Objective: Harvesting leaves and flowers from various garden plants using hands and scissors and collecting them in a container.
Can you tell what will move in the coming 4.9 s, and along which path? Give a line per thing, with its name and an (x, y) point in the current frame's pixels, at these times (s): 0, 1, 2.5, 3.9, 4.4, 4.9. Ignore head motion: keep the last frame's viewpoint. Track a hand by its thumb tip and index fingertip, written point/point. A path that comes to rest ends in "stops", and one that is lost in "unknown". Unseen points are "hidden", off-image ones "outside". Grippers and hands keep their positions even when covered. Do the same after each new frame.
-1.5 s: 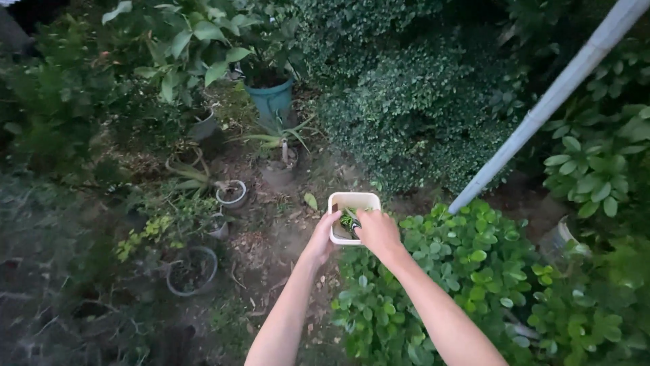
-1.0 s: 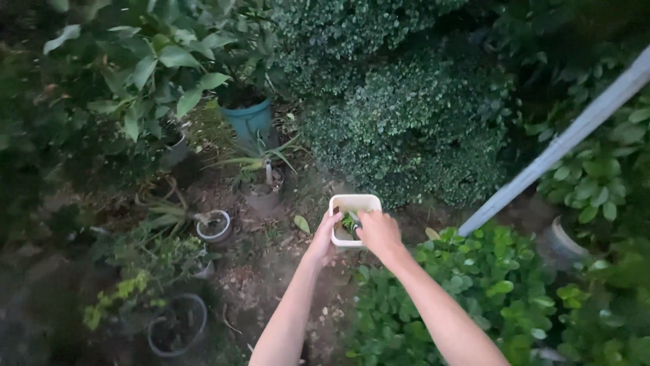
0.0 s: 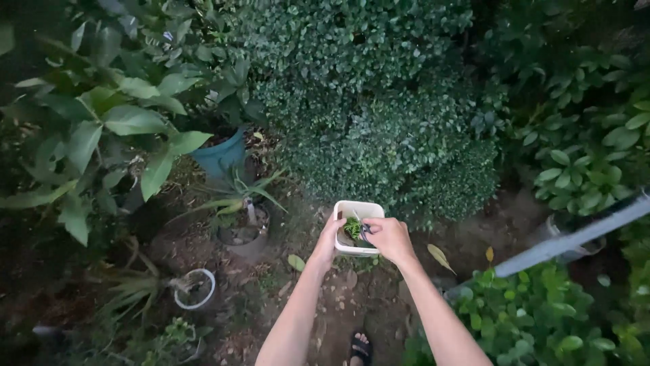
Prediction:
white plastic container: (357, 228) (364, 151) (338, 158) (333, 197) stops
small dark-handled scissors: (363, 227) (367, 147) (342, 158) (335, 194) (349, 179) (346, 174)
left hand: (349, 218)/(343, 206) (357, 141)/(354, 138) (332, 146)/(329, 149) (327, 191)/(327, 190) (327, 190)/(329, 191) (328, 182)/(333, 191)
right hand: (367, 235)/(362, 221) (368, 155)/(366, 145) (343, 166)/(343, 156) (337, 199)/(335, 191) (350, 184)/(350, 177) (345, 174)/(343, 171)

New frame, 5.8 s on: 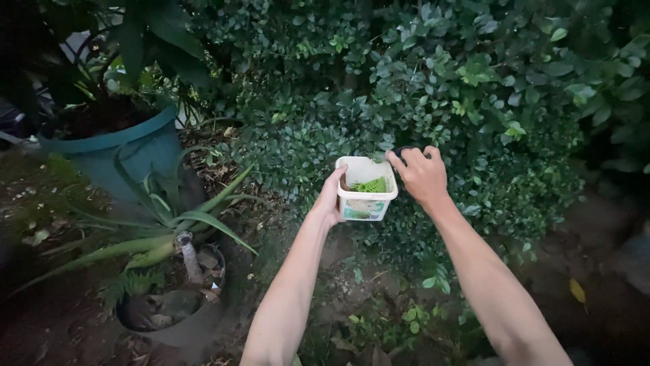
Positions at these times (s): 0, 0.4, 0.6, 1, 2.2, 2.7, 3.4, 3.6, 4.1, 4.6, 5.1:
white plastic container: (366, 189) (367, 189) (366, 191) (394, 195) (428, 198) (430, 194) (430, 183) (428, 180) (427, 189) (419, 191) (421, 192)
small dark-handled scissors: (392, 155) (390, 159) (391, 160) (430, 163) (483, 135) (494, 140) (480, 142) (474, 146) (433, 186) (436, 193) (434, 204)
left hand: (358, 153)/(358, 179) (355, 159)/(364, 172) (356, 163)/(364, 176) (389, 160)/(394, 182) (428, 159)/(423, 191) (426, 159)/(425, 190) (422, 150)/(416, 181) (421, 144)/(417, 180) (424, 153)/(425, 176) (428, 161)/(416, 166) (423, 160)/(415, 169)
right hand: (395, 159)/(392, 154) (399, 161)/(392, 156) (397, 163)/(392, 156) (440, 166)/(436, 150) (513, 139)/(486, 131) (506, 134)/(490, 133) (510, 141)/(485, 140) (497, 145)/(479, 137) (436, 185)/(439, 182) (433, 205)/(437, 190) (417, 142)/(424, 128)

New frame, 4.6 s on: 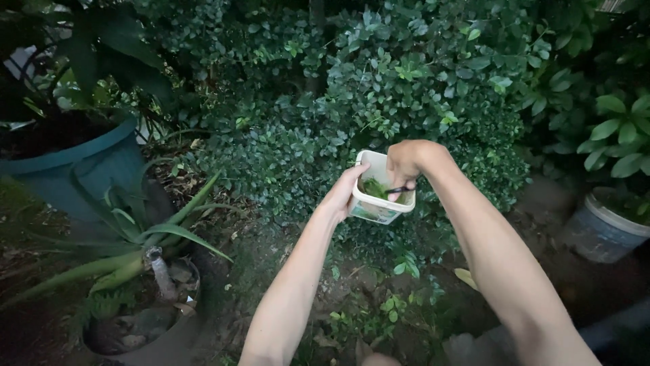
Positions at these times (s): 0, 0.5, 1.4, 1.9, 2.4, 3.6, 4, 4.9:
white plastic container: (381, 189) (382, 190) (374, 195) (363, 201) (327, 206) (215, 223) (198, 167) outside
small dark-handled scissors: (397, 189) (394, 200) (390, 199) (377, 207) (346, 205) (242, 220) (224, 164) hidden
left hand: (385, 160)/(377, 166) (380, 160)/(376, 168) (364, 167)/(368, 187) (359, 169)/(362, 187) (317, 176)/(319, 194) (194, 200)/(206, 207) (174, 132)/(181, 151) outside
right hand: (395, 200)/(398, 187) (375, 143)/(379, 129) (370, 195)/(372, 195) (370, 205)/(366, 208) (340, 206)/(343, 205) (242, 219)/(239, 214) (224, 162)/(223, 165) unknown

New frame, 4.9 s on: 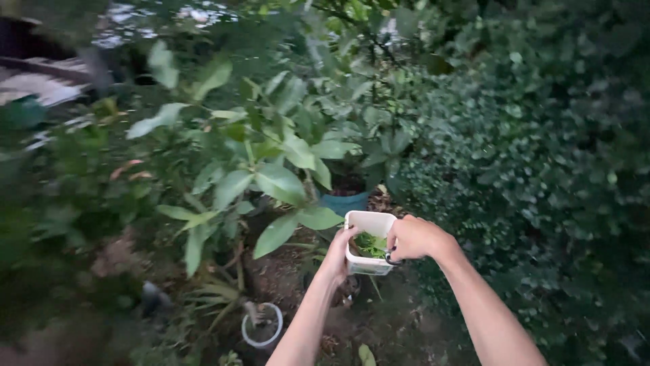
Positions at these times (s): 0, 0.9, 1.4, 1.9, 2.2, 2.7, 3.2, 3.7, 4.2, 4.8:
white plastic container: (370, 243) (277, 259) (238, 244) (233, 237) (220, 236) (231, 235) (240, 234) (234, 237) (234, 234) (225, 246)
small dark-handled scissors: (389, 254) (293, 267) (252, 224) (264, 240) (270, 237) (260, 241) (250, 243) (243, 246) (245, 243) (234, 253)
large green leaf: hidden (273, 139) (273, 139) (273, 139) (273, 139) (273, 139) (273, 139) (273, 144) (260, 152) (237, 186)
left hand: (360, 224)/(356, 223) (258, 243)/(259, 242) (215, 226)/(224, 227) (213, 219)/(220, 222) (199, 216)/(211, 220) (213, 214)/(221, 216) (217, 217)/(226, 218) (212, 219)/(224, 220) (208, 220)/(219, 220) (201, 234)/(215, 237)
right hand: (392, 257)/(389, 249) (304, 274)/(295, 265) (256, 239)/(249, 225) (264, 246)/(260, 240) (272, 241)/(273, 235) (252, 240)/(253, 241) (236, 194)/(240, 200) (244, 178)/(247, 180) (232, 171)/(237, 176) (221, 209)/(225, 202)

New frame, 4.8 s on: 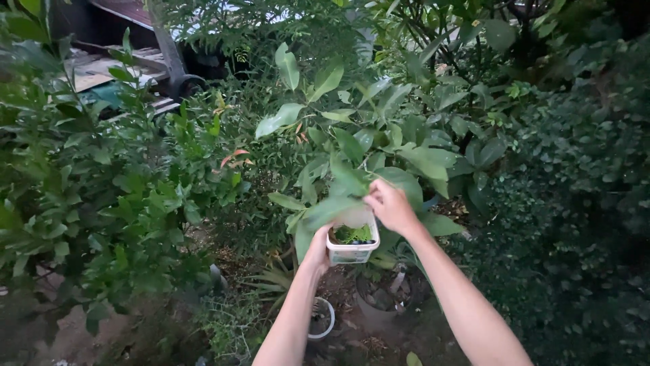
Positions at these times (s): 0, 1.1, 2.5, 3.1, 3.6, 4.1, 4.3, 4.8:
white plastic container: (352, 235) (364, 250) (341, 261) (342, 298) (354, 299) (369, 319) (379, 309) (451, 306)
small dark-handled scissors: (361, 242) (366, 259) (349, 269) (364, 299) (342, 288) (358, 312) (386, 323) (444, 305)
large green leaf: (350, 180) (348, 236) (323, 237) (316, 281) (319, 279) (330, 292) (344, 285) (404, 273)
left hand: (337, 221)/(338, 226) (356, 227)/(350, 224) (328, 241)/(327, 240) (331, 297)/(321, 282) (344, 303)/(330, 283) (368, 303)/(357, 289) (373, 309)/(365, 293) (435, 295)/(424, 278)
right hand: (363, 200)/(366, 194) (358, 254)/(356, 263) (340, 263)/(345, 274) (361, 313)/(374, 301) (347, 314)/(357, 305) (361, 333)/(382, 329) (391, 320)/(395, 339) (449, 325)/(436, 296)

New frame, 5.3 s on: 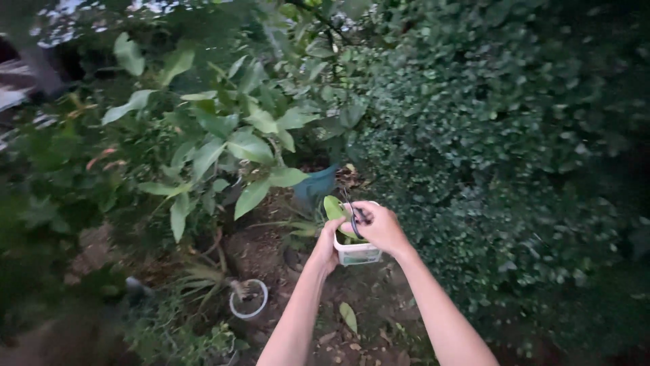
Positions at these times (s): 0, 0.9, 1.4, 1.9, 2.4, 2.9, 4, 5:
white plastic container: (359, 236) (416, 205) (446, 203) (450, 191) (455, 176) (452, 187) (462, 182) (418, 174)
small dark-handled scissors: (354, 215) (463, 175) (488, 159) (490, 151) (498, 147) (488, 163) (504, 152) (436, 146)
large green leaf: (337, 216) (406, 188) (434, 187) (438, 175) (443, 160) (442, 170) (452, 164) (409, 158)
left hand: (349, 213)/(350, 218) (410, 186)/(411, 187) (442, 183)/(438, 185) (446, 170)/(442, 172) (450, 156)/(446, 159) (449, 167)/(445, 172) (460, 161)/(456, 166) (418, 153)/(418, 163)
right hand: (347, 227)/(347, 204) (457, 184)/(468, 168) (485, 169)/(494, 150) (492, 154)/(493, 144) (500, 149)/(495, 143) (495, 167)/(491, 156) (515, 150)/(510, 151) (444, 147)/(440, 141)

